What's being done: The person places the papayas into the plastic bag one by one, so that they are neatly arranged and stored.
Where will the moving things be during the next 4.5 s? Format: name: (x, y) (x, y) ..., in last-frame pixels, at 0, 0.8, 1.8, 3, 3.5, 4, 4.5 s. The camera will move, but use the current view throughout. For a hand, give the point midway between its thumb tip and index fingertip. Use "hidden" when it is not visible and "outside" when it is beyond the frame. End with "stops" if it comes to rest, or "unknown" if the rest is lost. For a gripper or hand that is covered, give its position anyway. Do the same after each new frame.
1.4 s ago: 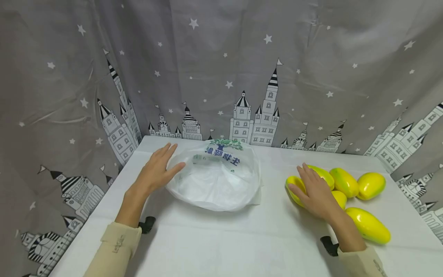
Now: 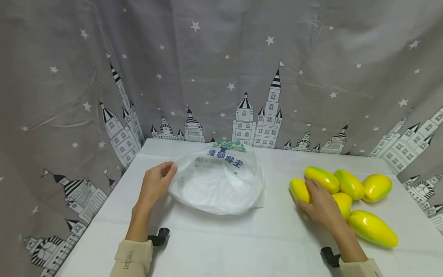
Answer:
yellow papaya: (300, 191) (300, 188) (282, 174) (225, 161) (212, 162) (209, 164) (208, 163)
right hand: (293, 190) (291, 187) (275, 175) (220, 164) (207, 163) (203, 165) (202, 163)

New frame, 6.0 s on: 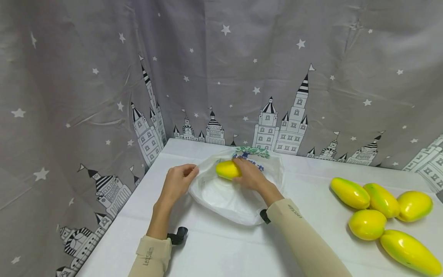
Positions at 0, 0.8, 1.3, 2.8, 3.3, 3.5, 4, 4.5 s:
right hand: (224, 169) (233, 174) (243, 179) (304, 199) (321, 199) (326, 198) (332, 198) (339, 195)

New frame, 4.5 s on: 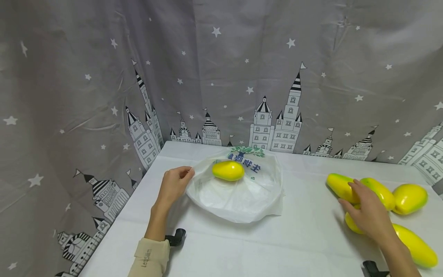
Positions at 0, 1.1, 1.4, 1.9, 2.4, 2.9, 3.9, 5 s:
yellow papaya: (344, 188) (344, 186) (342, 185) (341, 185) (341, 185) (338, 184) (333, 181) (323, 182)
right hand: (334, 191) (335, 181) (332, 180) (332, 184) (332, 184) (329, 184) (324, 179) (315, 181)

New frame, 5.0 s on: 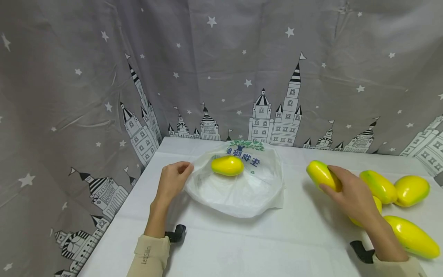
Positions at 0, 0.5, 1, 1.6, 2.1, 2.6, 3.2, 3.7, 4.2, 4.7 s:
yellow papaya: (323, 176) (319, 176) (311, 177) (294, 177) (272, 183) (245, 182) (225, 181) (221, 175) stops
right hand: (315, 176) (311, 175) (303, 177) (286, 177) (264, 183) (236, 184) (218, 182) (214, 176) (213, 172) (213, 172)

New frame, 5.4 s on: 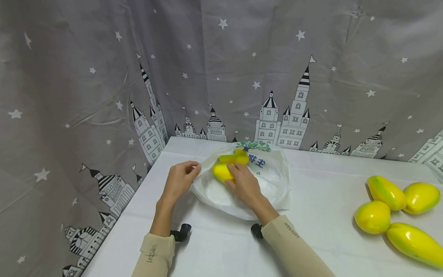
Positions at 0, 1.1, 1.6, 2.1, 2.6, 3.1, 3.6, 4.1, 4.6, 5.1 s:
right hand: (219, 173) (218, 172) (222, 171) (230, 174) (246, 183) (266, 192) (287, 198) (322, 196) (354, 191) (359, 189)

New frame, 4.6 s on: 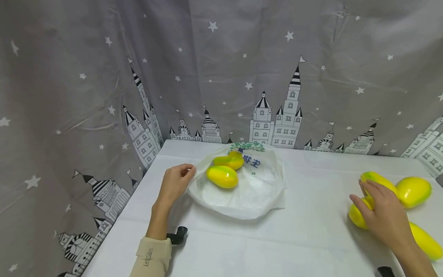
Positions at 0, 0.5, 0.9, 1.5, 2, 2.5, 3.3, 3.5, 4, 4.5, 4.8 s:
yellow papaya: (380, 185) (380, 185) (373, 185) (373, 184) (372, 183) (373, 184) (370, 176) (366, 171) (357, 170) (349, 174) (345, 175)
right hand: (346, 188) (351, 186) (357, 182) (360, 179) (362, 182) (366, 184) (363, 174) (359, 171) (351, 168) (345, 172) (340, 174)

